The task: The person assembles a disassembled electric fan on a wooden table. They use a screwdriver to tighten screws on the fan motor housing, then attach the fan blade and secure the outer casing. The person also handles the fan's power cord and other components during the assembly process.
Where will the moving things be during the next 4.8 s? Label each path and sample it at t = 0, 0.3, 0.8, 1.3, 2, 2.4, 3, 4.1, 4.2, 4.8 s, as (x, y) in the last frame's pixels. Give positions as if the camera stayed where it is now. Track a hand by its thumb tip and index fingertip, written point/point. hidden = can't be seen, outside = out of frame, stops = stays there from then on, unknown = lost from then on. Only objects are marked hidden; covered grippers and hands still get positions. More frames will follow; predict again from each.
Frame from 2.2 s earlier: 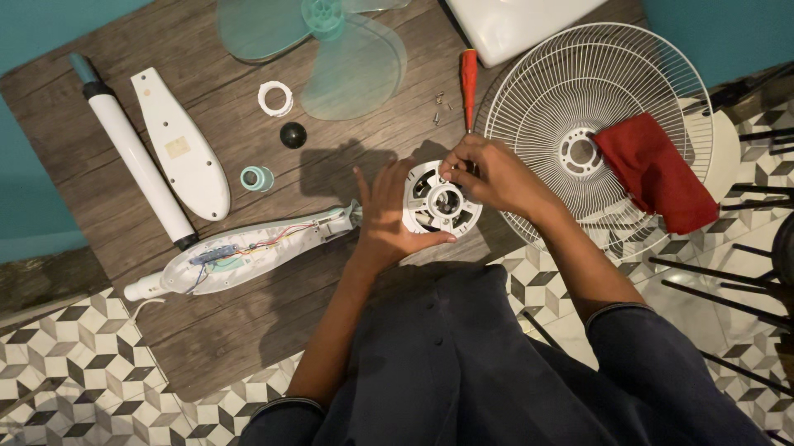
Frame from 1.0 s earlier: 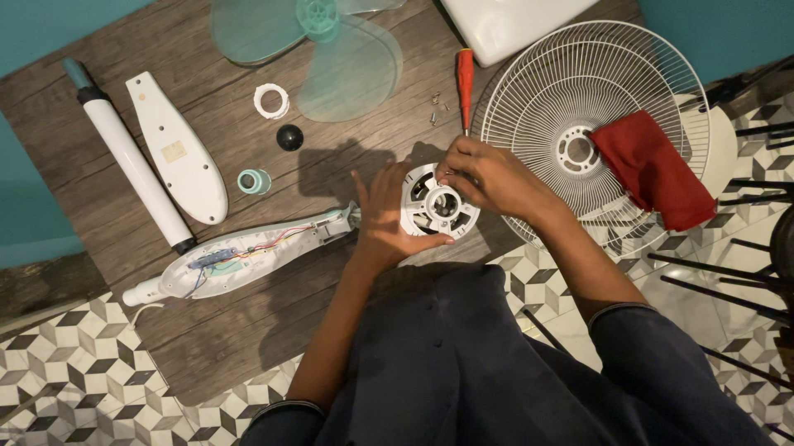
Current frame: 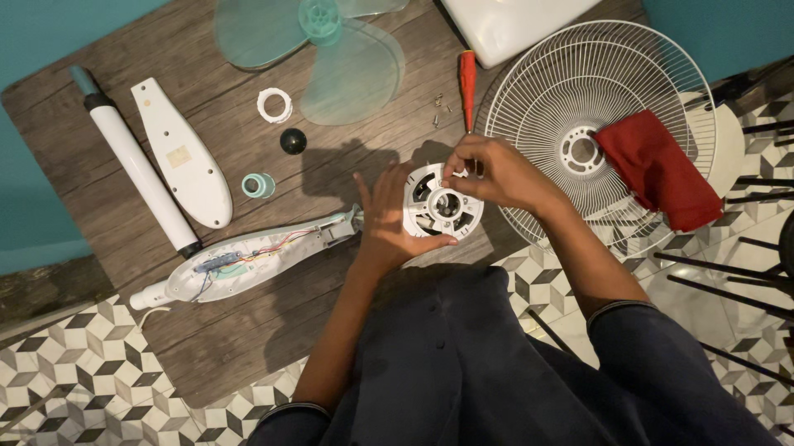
red-handled screwdriver: (468, 90) (468, 90) (468, 73) (533, 22) (643, 133) (622, 141) (599, 146) (529, 183) (533, 186) (543, 190)
right hand: (448, 189)/(447, 177) (465, 143)/(459, 142) (460, 92)/(483, 49) (513, 46)/(555, 1) (598, 128)/outside (577, 139)/(778, 135) (559, 148)/(728, 130) (515, 192)/(574, 178) (516, 191)/(574, 169) (520, 186)/(570, 164)

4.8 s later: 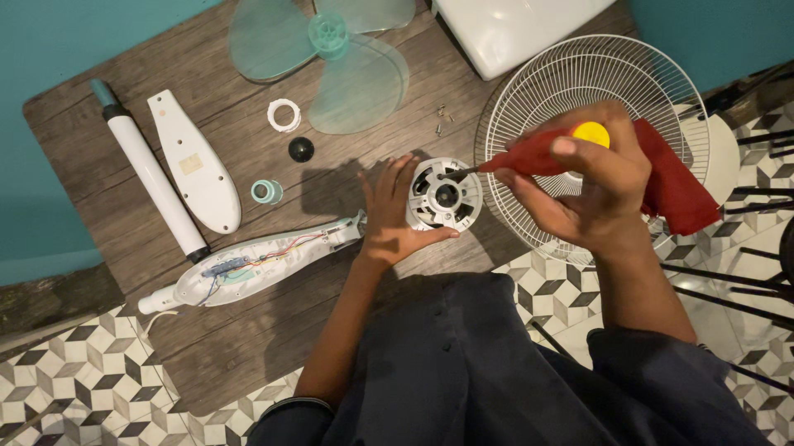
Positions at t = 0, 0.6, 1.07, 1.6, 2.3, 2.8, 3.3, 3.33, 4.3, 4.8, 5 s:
red-handled screwdriver: (531, 155) (531, 152) (595, 138) (575, 72) (473, 78) (463, 86) (475, 93) stops
white fan motor housing: (445, 196) (448, 199) (449, 202) (451, 200) (456, 193) (455, 189) (454, 188) (454, 188) (442, 186) (429, 185) (429, 184)
left hand: (456, 241)/(412, 159) (458, 244)/(419, 162) (459, 246)/(419, 163) (457, 247)/(419, 162) (462, 241)/(424, 158) (462, 240)/(422, 158) (462, 240)/(420, 159) (462, 240)/(421, 158) (431, 224)/(392, 166) (429, 228)/(386, 169) (426, 229)/(387, 168)
right hand: (512, 168)/(554, 133) (512, 174)/(554, 130) (577, 148)/(700, 116) (579, 62)/(672, 22) (466, 79)/(486, 34) (467, 96)/(472, 62) (485, 171)/(461, 124) (487, 186)/(463, 131) (462, 229)/(455, 140) (441, 227)/(443, 144) (440, 226)/(439, 150)

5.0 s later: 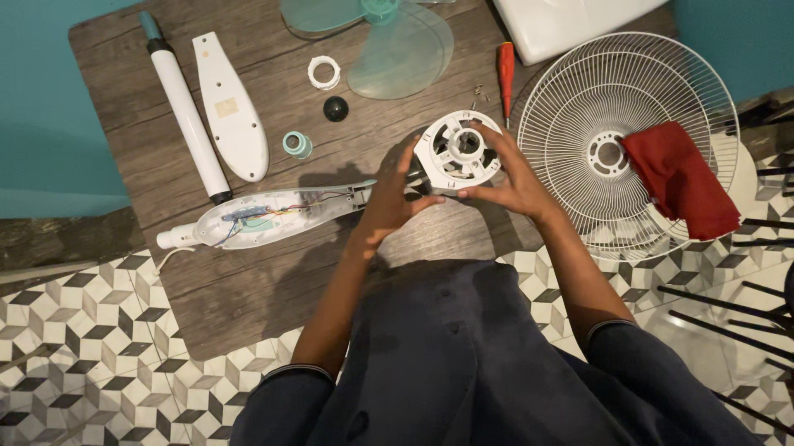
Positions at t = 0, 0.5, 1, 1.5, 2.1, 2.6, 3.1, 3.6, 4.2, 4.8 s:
white fan motor housing: (459, 151) (454, 157) (451, 164) (446, 155) (445, 157) (447, 155) (433, 178) stops
left hand: (444, 203)/(417, 136) (443, 190)/(410, 135) (438, 176)/(410, 134) (431, 158)/(418, 137) (430, 155)/(409, 140) (432, 159)/(404, 134) (410, 175)/(385, 145) (375, 219)/(340, 182) (355, 265)/(315, 240) (344, 289)/(303, 271)
right hand: (461, 199)/(470, 124) (459, 170)/(469, 113) (449, 139)/(459, 113) (437, 118)/(455, 110) (434, 115)/(454, 109) (443, 122)/(464, 99) (460, 121)/(472, 97) (414, 177)/(410, 160) (375, 242)/(370, 215) (377, 253)/(371, 224)

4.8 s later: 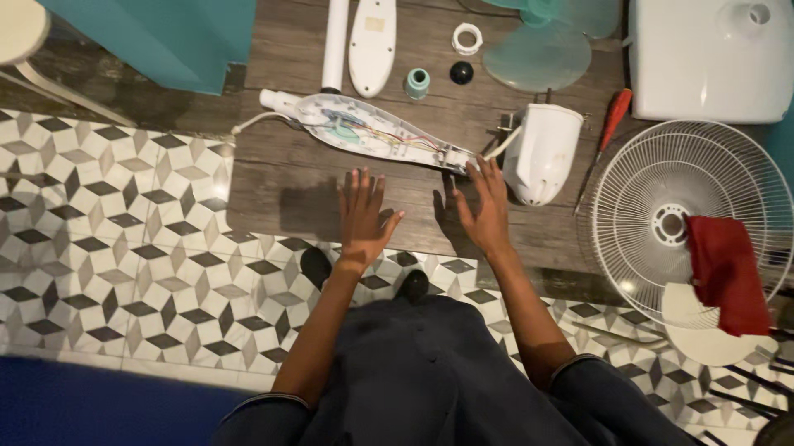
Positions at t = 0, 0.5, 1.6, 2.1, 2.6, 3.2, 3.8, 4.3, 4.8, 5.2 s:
white tapered cover panel: (373, 37) (373, 37) (373, 37) (395, 45) (396, 24) (389, 140) (360, 200) (380, 215) (394, 197) (389, 181)
left hand: (403, 213)/(380, 176) (359, 191)/(346, 146) (392, 90)/(385, 52) (389, 80)/(382, 48) (389, 63)/(371, 12) (336, 188)/(354, 110) (310, 223)/(322, 166) (330, 228)/(357, 177) (346, 207)/(354, 153) (344, 193)/(350, 137)
right hand: (457, 192)/(470, 163) (415, 185)/(432, 160) (403, 78)/(424, 49) (395, 73)/(418, 47) (404, 59)/(426, 41) (408, 149)/(418, 142) (382, 215)/(433, 212) (405, 245)/(426, 200) (417, 229)/(444, 193) (417, 216)/(441, 176)

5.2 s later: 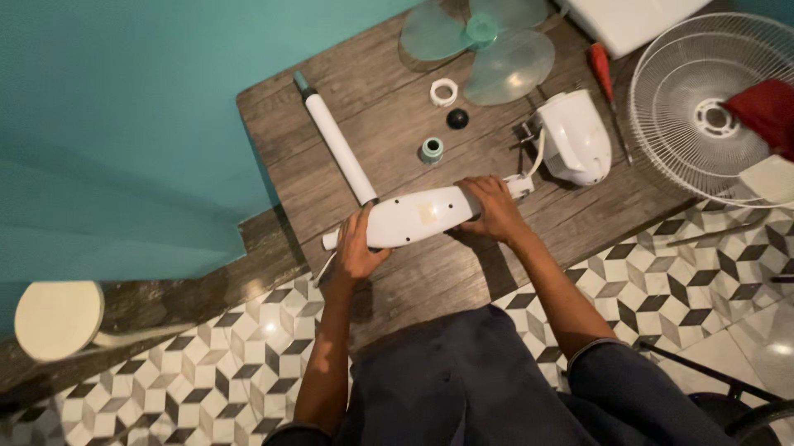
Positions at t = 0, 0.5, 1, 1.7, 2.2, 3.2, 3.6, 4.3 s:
white tapered cover panel: (422, 214) (435, 182) (418, 124) (390, 123) (386, 127) (364, 133) stops
white power cord: (324, 269) (324, 269) (324, 269) (324, 269) (324, 269) (324, 269) (356, 238) (368, 269)
left hand: (392, 248)/(369, 202) (393, 230)/(356, 183) (370, 149)/(346, 131) (345, 141)/(344, 155) (344, 140)/(343, 154) (363, 249)/(342, 245) (356, 258)/(346, 247) (367, 292)/(359, 280)
right hand: (462, 227)/(460, 183) (476, 196)/(476, 149) (459, 137)/(459, 106) (417, 89)/(420, 85) (413, 98)/(412, 91) (440, 179)/(435, 169) (442, 217)/(438, 206) (389, 306)/(385, 293)

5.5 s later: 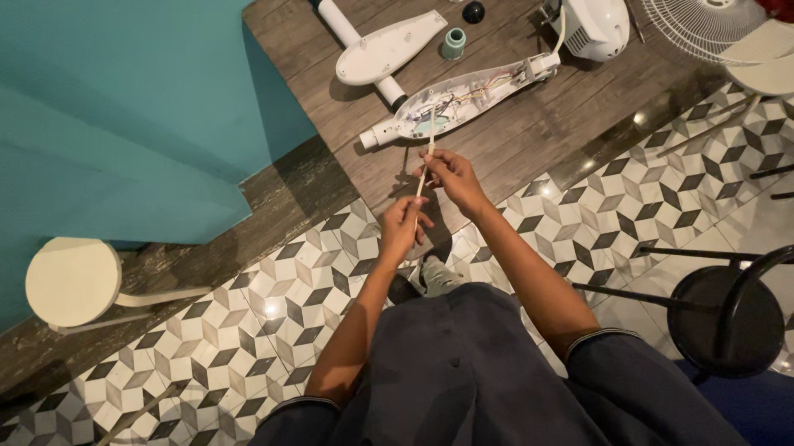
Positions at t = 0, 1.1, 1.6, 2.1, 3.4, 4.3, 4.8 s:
white power cord: (422, 181) (414, 143) (413, 130) (414, 120) (437, 76) (437, 76) (433, 104)
left hand: (417, 200)/(427, 201) (410, 167)/(410, 167) (406, 168)/(408, 169) (406, 167)/(409, 170) (424, 170)/(408, 138) (410, 180)/(402, 155) (414, 172)/(412, 168)
right hand: (428, 159)/(420, 155) (407, 143)/(413, 137) (407, 144)/(413, 141) (410, 139)/(416, 140) (444, 127)/(433, 112) (431, 159)/(428, 143) (414, 141)/(419, 139)

